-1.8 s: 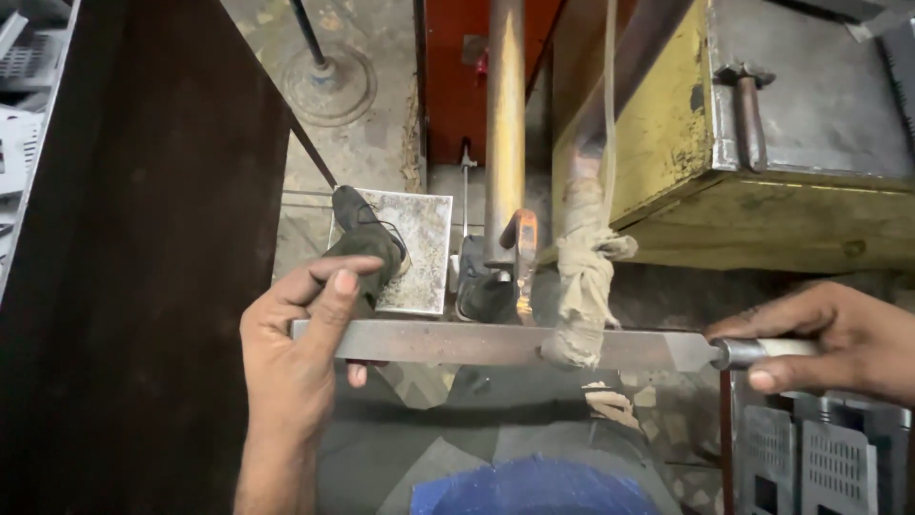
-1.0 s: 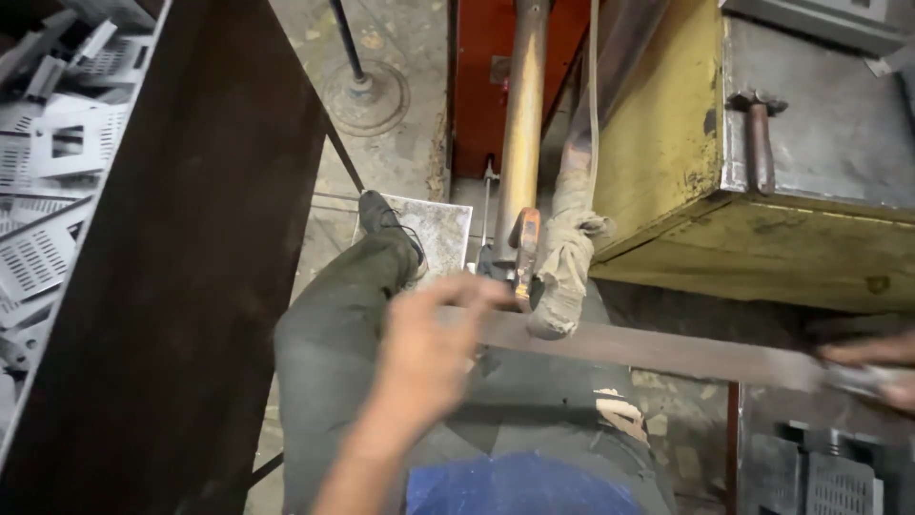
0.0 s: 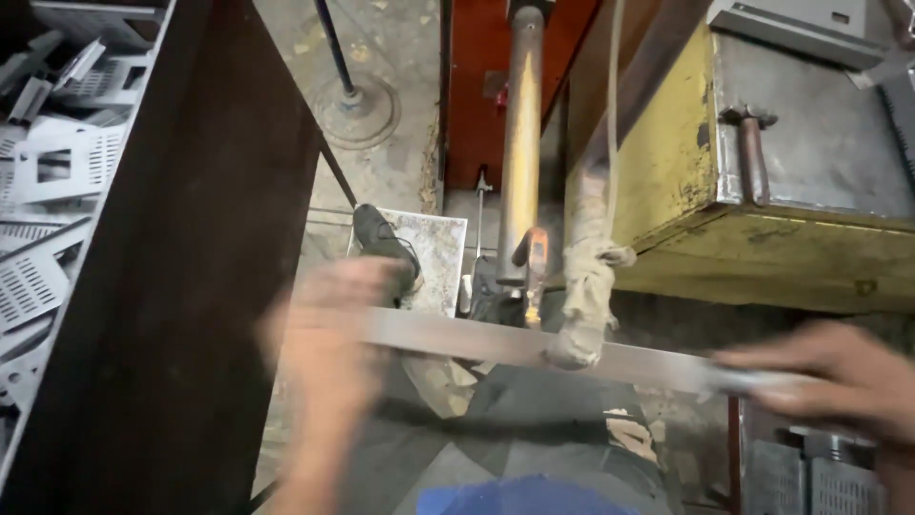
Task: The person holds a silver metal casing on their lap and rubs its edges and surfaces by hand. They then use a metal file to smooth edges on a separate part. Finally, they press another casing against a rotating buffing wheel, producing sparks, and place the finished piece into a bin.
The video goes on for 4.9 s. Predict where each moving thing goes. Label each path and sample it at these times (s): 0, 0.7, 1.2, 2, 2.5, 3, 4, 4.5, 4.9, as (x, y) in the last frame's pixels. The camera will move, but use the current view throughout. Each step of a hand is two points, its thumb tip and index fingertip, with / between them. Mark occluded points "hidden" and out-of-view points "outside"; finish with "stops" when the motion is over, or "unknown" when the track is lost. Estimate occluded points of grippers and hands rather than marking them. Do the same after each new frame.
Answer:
flat metal file with pale handle: (593, 358) (461, 329) (656, 367) (425, 320) (404, 334) (709, 386) (466, 331) (481, 324) (680, 355)
left hand: (369, 279)/(394, 271) (234, 259)/(244, 283) (432, 310)/(436, 297) (216, 277)/(222, 271) (182, 272)/(207, 261) (466, 340)/(479, 294) (268, 287)/(248, 267) (303, 273)/(285, 255) (448, 305)/(437, 295)
right hand: (774, 403)/(714, 364) (684, 371)/(635, 348) (800, 406)/(731, 364) (654, 356)/(612, 344) (639, 376)/(594, 350) (871, 442)/(822, 398) (655, 406)/(626, 358) (667, 398)/(622, 348) (870, 358)/(810, 349)

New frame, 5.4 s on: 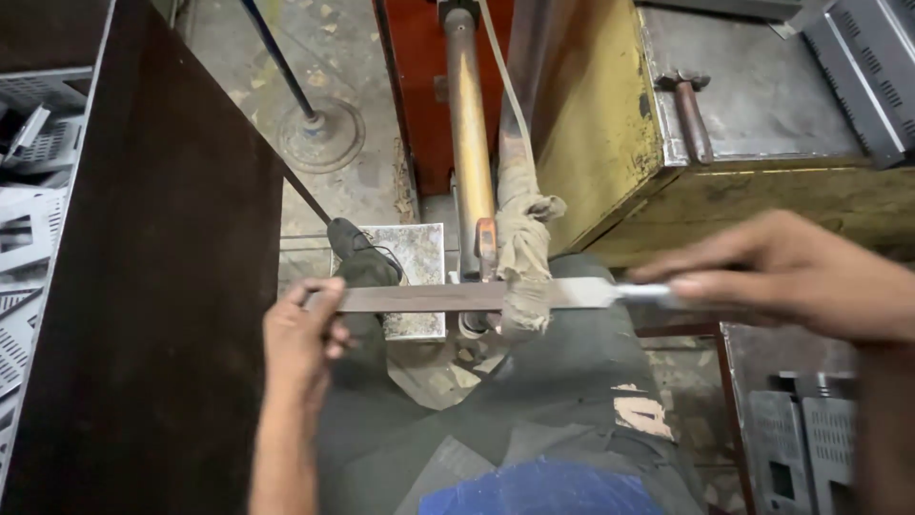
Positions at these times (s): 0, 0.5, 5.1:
flat metal file with pale handle: (493, 296) (428, 299) hidden
left hand: (337, 292)/(338, 288) (281, 189)/(277, 179) unknown
right hand: (691, 303)/(652, 299) (614, 406)/(588, 368) unknown

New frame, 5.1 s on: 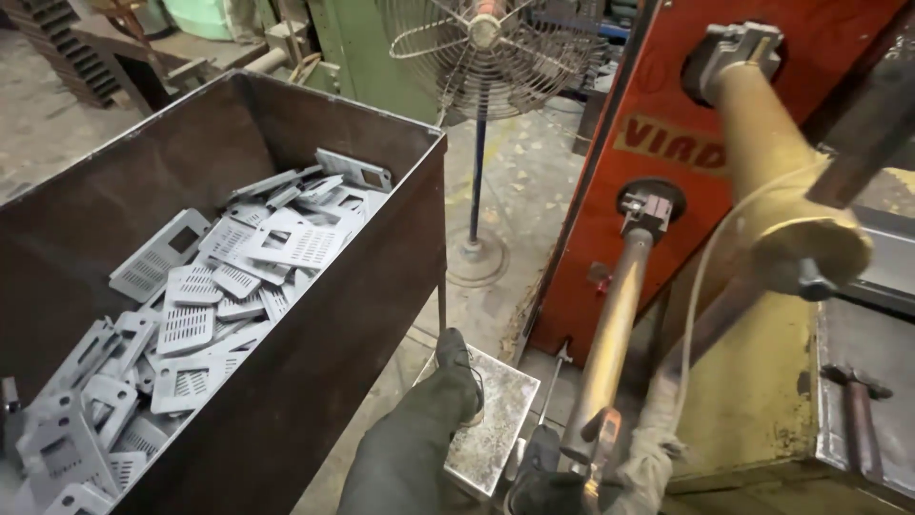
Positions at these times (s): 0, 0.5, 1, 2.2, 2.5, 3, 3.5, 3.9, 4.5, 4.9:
small vented metal end panel: hidden outside (347, 511) (555, 508) (547, 498) (575, 419) (576, 421) (563, 406) hidden hidden
silver metal casing with circular embossing: hidden hidden outside (694, 496) (675, 477) (698, 421) (697, 423) (685, 423) (661, 419) (716, 430)

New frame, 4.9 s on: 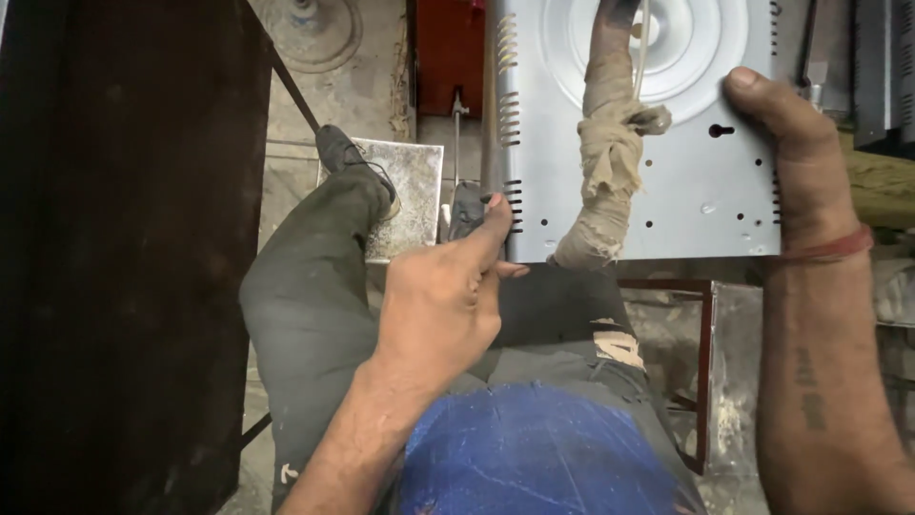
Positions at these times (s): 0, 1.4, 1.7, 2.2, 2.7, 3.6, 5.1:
small vented metal end panel: hidden hidden hidden (483, 263) (470, 226) (517, 238) (461, 411)
silver metal casing with circular embossing: (640, 107) (550, 105) (523, 82) (498, 134) (557, 218) (673, 213) (551, 395)
left hand: (481, 266)/(504, 202) (415, 248)/(403, 186) (376, 236)/(364, 170) (400, 195)/(381, 129) (540, 259)/(506, 133) (542, 287)/(537, 165) (324, 474)/(325, 419)
right hand: (747, 89)/(720, 71) (673, 107)/(655, 93) (637, 125)/(628, 125) (588, 201)/(617, 154) (565, 266)/(561, 180) (610, 286)/(601, 217) (619, 392)/(600, 361)

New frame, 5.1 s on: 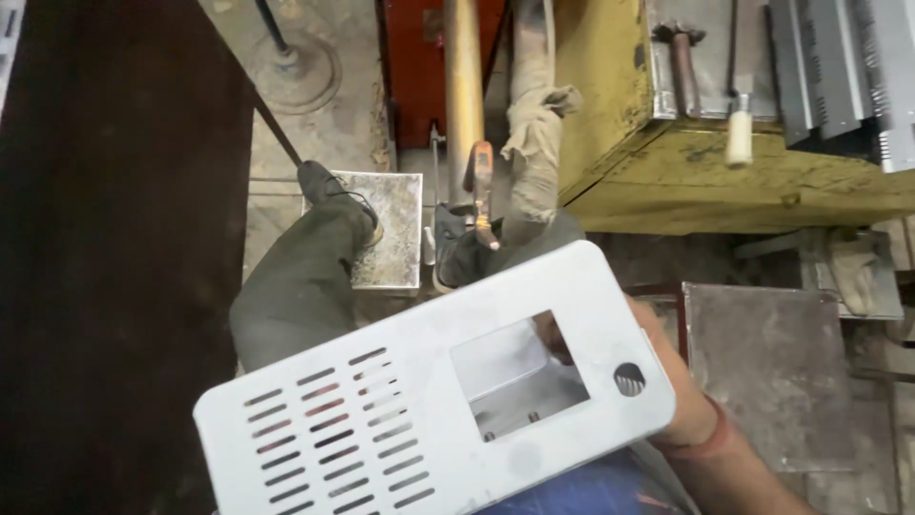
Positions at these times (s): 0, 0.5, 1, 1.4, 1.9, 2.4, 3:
small vented metal end panel: (436, 401) (559, 318) (515, 260) (508, 199) (504, 211) hidden hidden
silver metal casing with circular embossing: (518, 379) (408, 327) (365, 220) (357, 135) (367, 147) (346, 159) (359, 186)
left hand: (311, 477)/(310, 425) (465, 318)/(440, 329) (461, 230)/(434, 231) (454, 159)/(426, 144) (451, 163)/(429, 150) (451, 179)/(417, 187) (468, 200)/(438, 206)
right hand: (569, 362)/(552, 337) (552, 410)/(539, 272) (507, 319)/(515, 233) (493, 255)/(505, 190) (490, 263)/(498, 200) (538, 238)/(518, 216) (547, 234)/(535, 199)

